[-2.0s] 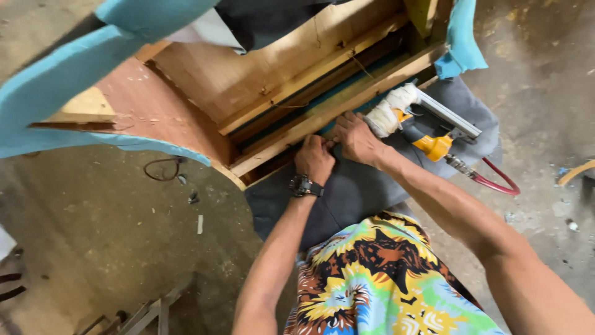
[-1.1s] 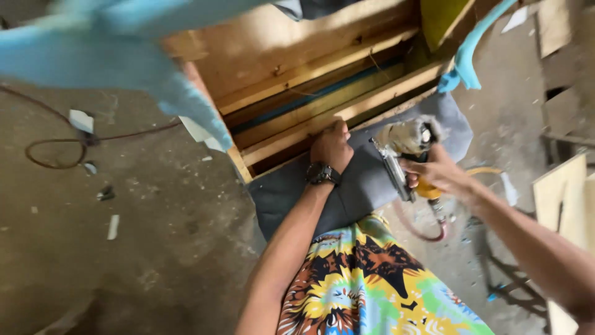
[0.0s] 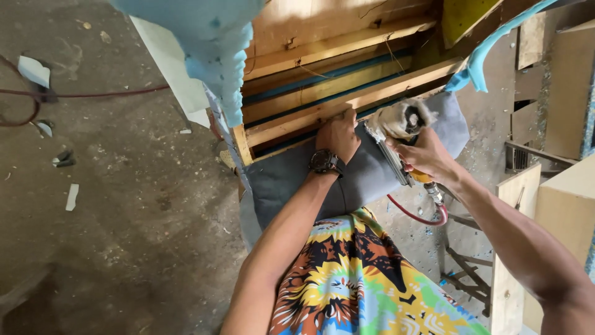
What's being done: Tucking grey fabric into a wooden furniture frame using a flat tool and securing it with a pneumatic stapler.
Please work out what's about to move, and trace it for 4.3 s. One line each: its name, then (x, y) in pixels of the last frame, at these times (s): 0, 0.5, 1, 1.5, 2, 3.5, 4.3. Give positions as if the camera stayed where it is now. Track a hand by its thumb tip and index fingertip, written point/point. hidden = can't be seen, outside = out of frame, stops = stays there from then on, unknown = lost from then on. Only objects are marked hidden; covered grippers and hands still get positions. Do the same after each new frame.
yellow pneumatic stapler wrapped in white cloth: (405, 138) (398, 136) (438, 128) (430, 125) (422, 137) (392, 146) (376, 140)
grey upholstery fabric cover: (361, 177) (361, 176) (357, 163) (344, 164) (345, 161) (355, 173) (352, 172)
left hand: (354, 127)/(352, 121) (354, 127)/(353, 122) (344, 128)/(340, 128) (335, 138)/(329, 134) (332, 131)/(331, 133) (344, 124)/(335, 132) (322, 128)/(312, 141)
right hand: (381, 135)/(392, 146) (373, 134)/(389, 148) (420, 141)/(436, 147) (416, 143)/(434, 111) (417, 153)/(426, 143) (376, 149)/(389, 166) (355, 144)/(364, 161)

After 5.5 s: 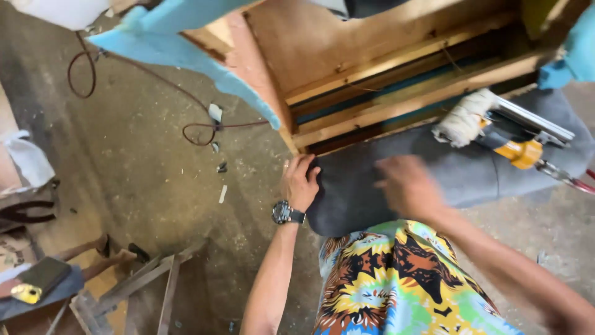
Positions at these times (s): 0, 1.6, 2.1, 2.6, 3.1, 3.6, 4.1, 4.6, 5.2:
dark-handled flat screwdriver: hidden outside (442, 75) (342, 177) (342, 181) (344, 184) (332, 187) (329, 187) (335, 188)
grey upholstery fabric cover: (451, 169) (508, 151) (423, 165) (453, 162) (462, 163) (461, 162) (460, 164) (452, 168) (455, 162)
left hand: (317, 167)/(314, 158) (318, 99)/(321, 73) (297, 164)/(294, 172) (302, 174)/(301, 168) (303, 169)/(296, 159) (303, 167)/(294, 157) (296, 163)/(295, 162) (290, 165)/(292, 162) (311, 167)/(293, 151)
right hand: (385, 181)/(384, 163) (535, 3)/outside (519, 146)/(511, 134) (359, 189)/(349, 177) (354, 193)/(346, 179) (356, 189)/(352, 186) (341, 187)/(335, 194) (335, 198)/(333, 188) (344, 191)/(336, 186)

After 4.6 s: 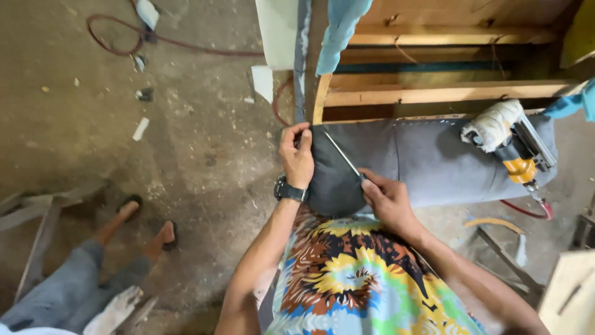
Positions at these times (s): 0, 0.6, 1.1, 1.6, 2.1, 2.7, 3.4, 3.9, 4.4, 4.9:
dark-handled flat screwdriver: (353, 167) (363, 170) (360, 162) (354, 163) (356, 161) (352, 165) (372, 138) (371, 156) (365, 147) (436, 151)
grey upholstery fabric cover: (430, 164) (432, 159) (438, 160) (429, 160) (428, 157) (430, 157) (421, 151) (425, 148) (427, 152) (396, 161)
left hand: (306, 129)/(306, 125) (339, 139)/(305, 111) (336, 129)/(304, 110) (338, 138)/(305, 113) (340, 137)/(304, 112) (331, 134)/(303, 114) (302, 125)/(302, 118) (308, 124)/(309, 128) (310, 145)/(310, 148) (328, 152)/(322, 135)
right hand: (362, 181)/(356, 168) (379, 177)/(362, 168) (374, 166)/(356, 164) (366, 184)/(359, 166) (368, 181)/(363, 165) (367, 174)/(350, 162) (381, 154)/(363, 148) (371, 175)/(371, 158) (377, 159)/(372, 147) (404, 159)/(411, 150)

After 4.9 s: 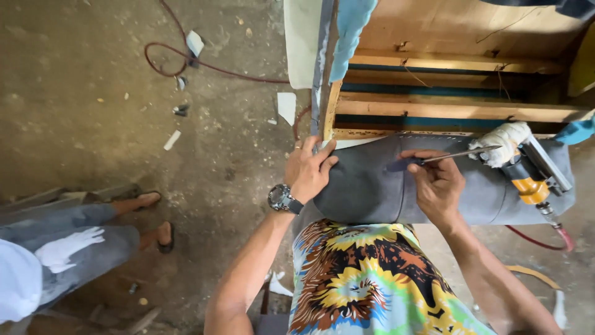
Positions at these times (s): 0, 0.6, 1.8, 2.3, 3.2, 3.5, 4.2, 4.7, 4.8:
dark-handled flat screwdriver: (439, 158) (374, 145) (573, 150) hidden hidden hidden hidden hidden hidden
grey upholstery fabric cover: (409, 184) (439, 182) (433, 186) (426, 189) (433, 181) (417, 183) (407, 184) (420, 178) (421, 181)
left hand: (338, 157)/(334, 142) (339, 162)/(335, 146) (338, 155)/(332, 139) (325, 148)/(331, 132) (317, 129)/(324, 128) (319, 146)/(317, 133) (316, 138)/(320, 130) (307, 123)/(308, 127) (288, 99)/(289, 103)
right hand: (408, 165)/(415, 156) (337, 146)/(346, 135) (549, 149)/(555, 137) outside (338, 146)/(338, 126) (333, 142)/(332, 134) (328, 139)/(331, 140) (328, 128)/(330, 134) (329, 126)/(329, 134)

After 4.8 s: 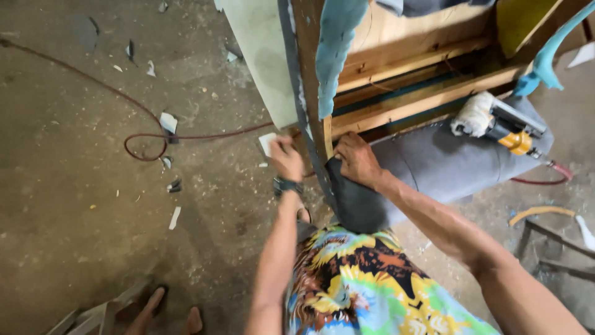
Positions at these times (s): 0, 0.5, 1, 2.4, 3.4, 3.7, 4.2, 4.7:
yellow pneumatic stapler wrapped in white cloth: (496, 125) (496, 125) (496, 125) (496, 125) (496, 125) (498, 118) (478, 136) (371, 170)
grey upholstery fabric cover: (435, 163) (432, 154) (437, 157) (432, 153) (440, 157) (436, 166) (438, 165) (406, 144)
left hand: (288, 137)/(290, 140) (339, 159)/(325, 146) (341, 159)/(331, 160) (328, 153)/(329, 157) (323, 156)/(320, 158) (324, 156)/(320, 161) (329, 154)/(326, 158) (330, 157)/(326, 160)
right hand: (334, 147)/(337, 153) (335, 149)/(338, 155) (337, 153)/(339, 155) (336, 145)/(339, 150) (339, 141)/(337, 149) (469, 140)/(491, 118) (467, 152)/(492, 153) (349, 185)/(363, 181)

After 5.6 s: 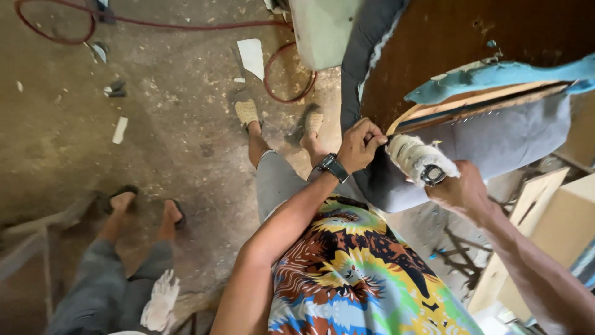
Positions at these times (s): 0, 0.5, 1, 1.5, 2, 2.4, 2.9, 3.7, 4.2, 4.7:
yellow pneumatic stapler wrapped in white cloth: (423, 163) (506, 194) outside hidden hidden hidden hidden outside outside outside
grey upholstery fabric cover: (474, 144) (511, 115) outside hidden hidden hidden hidden outside outside outside
left hand: (384, 136)/(377, 138) (397, 94)/(385, 100) outside unknown
right hand: (435, 189)/(446, 189) (477, 198)/(480, 193) outside unknown

